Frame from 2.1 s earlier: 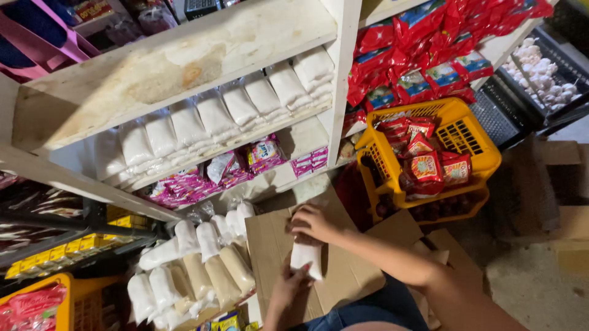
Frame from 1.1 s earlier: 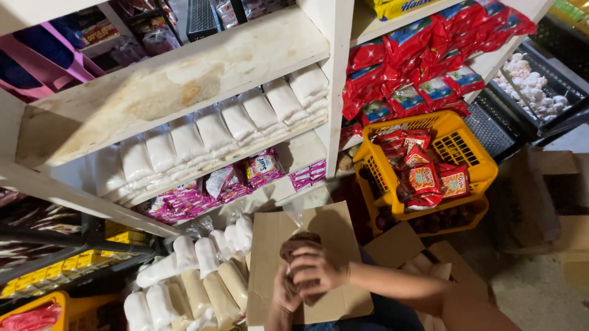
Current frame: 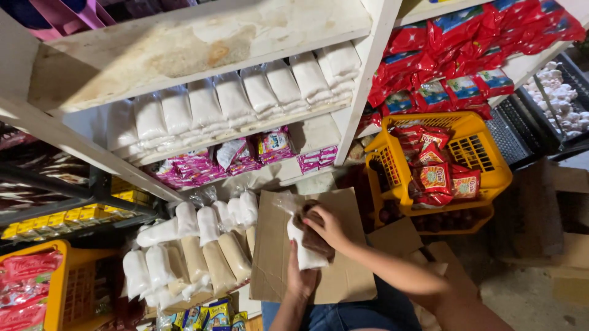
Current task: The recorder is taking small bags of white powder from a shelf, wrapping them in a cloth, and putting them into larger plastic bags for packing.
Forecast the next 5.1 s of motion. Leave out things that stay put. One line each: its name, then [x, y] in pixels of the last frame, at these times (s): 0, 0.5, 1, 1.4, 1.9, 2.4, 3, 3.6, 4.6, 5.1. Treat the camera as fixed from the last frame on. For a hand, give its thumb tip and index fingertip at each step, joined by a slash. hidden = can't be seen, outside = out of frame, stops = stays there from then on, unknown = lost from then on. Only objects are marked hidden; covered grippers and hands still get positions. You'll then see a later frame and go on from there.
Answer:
small bag of white powder: [306, 245] [309, 242] [295, 251] [290, 246] [299, 253] [286, 242] [289, 230] [284, 257] [282, 260] [287, 265]
brown cloth: [316, 232] [325, 219] [316, 248] [305, 229] [301, 228] [303, 227] [308, 237] [296, 248] [299, 261] [296, 251]
left hand: [292, 242]/[307, 230] [298, 240]/[311, 231] [286, 241]/[303, 235] [282, 238]/[304, 231] [284, 239]/[300, 232] [270, 239]/[293, 229] [291, 238]/[283, 224] [295, 262]/[279, 247] [287, 265]/[291, 257] [274, 256]/[271, 233]
right hand: [305, 220]/[309, 213] [323, 210]/[328, 204] [309, 268]/[304, 254] [290, 239]/[292, 234] [287, 212]/[293, 209] [295, 217]/[297, 212] [300, 229]/[301, 217] [298, 229]/[290, 235] [288, 228]/[277, 243] [303, 228]/[286, 224]

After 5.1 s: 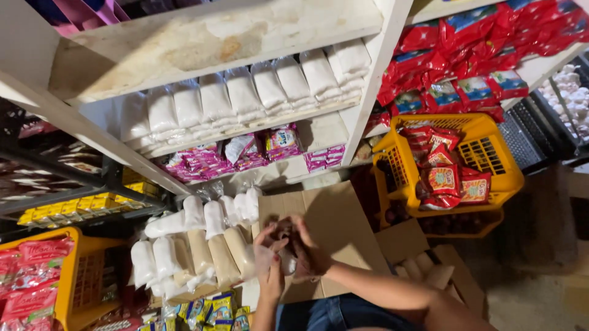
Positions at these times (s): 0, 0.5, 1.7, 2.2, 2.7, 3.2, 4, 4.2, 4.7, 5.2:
small bag of white powder: [287, 262] [288, 251] [285, 250] [284, 264] [281, 275] [278, 275] [281, 262] [283, 255] [279, 240] [289, 247]
brown cloth: [296, 248] [302, 254] [305, 256] [309, 265] [303, 270] [302, 275] [305, 268] [305, 267] [299, 263] [306, 260]
left hand: [273, 253]/[272, 229] [279, 246]/[285, 239] [289, 247]/[285, 248] [259, 263]/[282, 249] [261, 278]/[260, 251] [254, 269]/[272, 268] [266, 256]/[276, 234] [292, 258]/[280, 242] [280, 247]/[287, 239] [277, 252]/[283, 262]
right hand: [304, 226]/[288, 220] [300, 229]/[294, 234] [299, 226]/[294, 235] [289, 239]/[285, 245] [291, 247]/[291, 255] [294, 248]/[288, 256] [291, 241]/[284, 241] [292, 238]/[287, 238] [289, 244]/[287, 236] [302, 226]/[296, 228]

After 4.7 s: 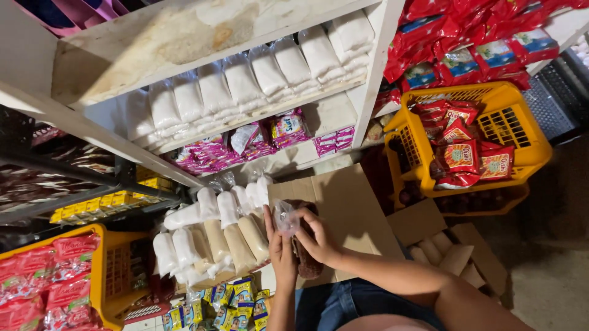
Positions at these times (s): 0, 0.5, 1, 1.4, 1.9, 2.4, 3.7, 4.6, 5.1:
small bag of white powder: [286, 223] [296, 230] [292, 230] [302, 245] [282, 241] [283, 244] [308, 223] [314, 237] [293, 230]
brown cloth: [306, 246] [314, 243] [311, 253] [316, 254] [299, 238] [301, 230] [323, 217] [326, 186] [331, 159]
left hand: [287, 231]/[294, 222] [284, 235]/[291, 245] [282, 239]/[286, 231] [288, 240]/[301, 242] [258, 235]/[273, 211] [240, 237]/[266, 214] [321, 219]/[284, 196] [311, 249]/[315, 219] [277, 241]/[302, 228]
right hand: [296, 227]/[293, 219] [310, 209]/[304, 211] [306, 224]/[302, 226] [309, 225]/[302, 227] [294, 231]/[292, 226] [284, 228]/[279, 225] [309, 191]/[307, 194] [323, 142]/[317, 153] [364, 115]/[353, 124]

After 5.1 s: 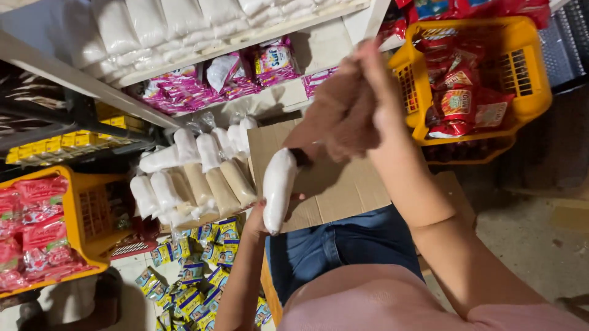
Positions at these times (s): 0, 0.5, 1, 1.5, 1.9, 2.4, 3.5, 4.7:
small bag of white powder: [279, 187] [251, 160] [251, 177] [232, 168] [242, 162] [237, 195] [229, 207] [261, 154]
brown cloth: [337, 118] [288, 168] [299, 177] [318, 196] stops
flat cardboard sheet: [318, 173] [318, 173] [318, 173] [316, 169] [314, 176] [302, 175] [299, 143] [312, 191]
left hand: [261, 198]/[288, 183] [244, 176]/[248, 158] [264, 197]/[238, 183] [229, 189]/[222, 168] [226, 186]/[230, 163] [222, 213]/[230, 190] [213, 227]/[219, 204] [239, 158]/[254, 141]
right hand: [374, 52]/[357, 65] [286, 145]/[269, 125] [289, 144]/[279, 158] [342, 131]/[356, 109] [338, 144]/[344, 119] [337, 144]/[344, 116] [337, 123]/[340, 105] [344, 150]/[348, 124]

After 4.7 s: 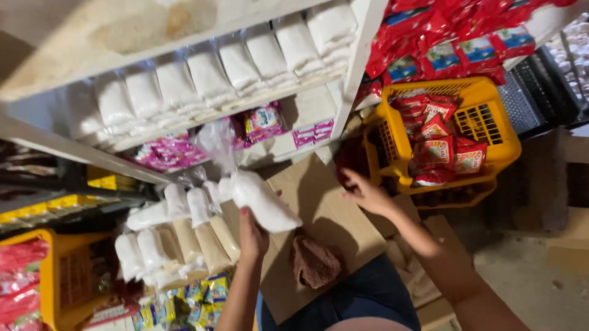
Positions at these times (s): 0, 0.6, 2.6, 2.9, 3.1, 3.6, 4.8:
small bag of white powder: [263, 202] [308, 172] [323, 51] [327, 52] [320, 46] [321, 45] [309, 43]
left hand: [243, 207]/[257, 189] [306, 172]/[303, 157] [313, 32]/[310, 35] [318, 30]/[314, 35] [310, 26]/[310, 22] [319, 27]/[314, 25] [315, 105]/[298, 73]
right hand: [343, 195]/[346, 170] [315, 189]/[315, 160] unknown

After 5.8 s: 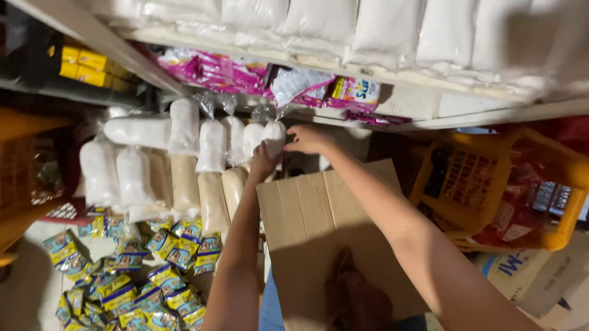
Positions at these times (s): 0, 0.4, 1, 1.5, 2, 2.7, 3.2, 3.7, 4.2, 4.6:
brown cloth: [357, 298] [357, 298] [357, 298] [357, 298] [357, 298] [343, 248] [371, 234] [339, 208] [368, 201] [378, 214]
small bag of white powder: [274, 139] [278, 142] [274, 146] [202, 157] [343, 181] [309, 229] [322, 229] [316, 227] [332, 218] [352, 230]
left hand: [282, 153]/[264, 140] [286, 156]/[266, 143] [269, 144]/[259, 140] [205, 170]/[184, 157] [336, 213]/[306, 173] [263, 237]/[283, 215] [281, 245]/[292, 221] [284, 236]/[295, 212] [289, 225]/[304, 206] [328, 215]/[327, 245]
right hand: [287, 151]/[289, 136] [288, 156]/[300, 131] [277, 149]/[296, 146] [270, 152]/[270, 132] [341, 194]/[343, 154] [359, 271]/[375, 243] [387, 272]/[409, 243] [347, 222]/[350, 212] [382, 211]/[396, 200] [382, 224]/[404, 199]

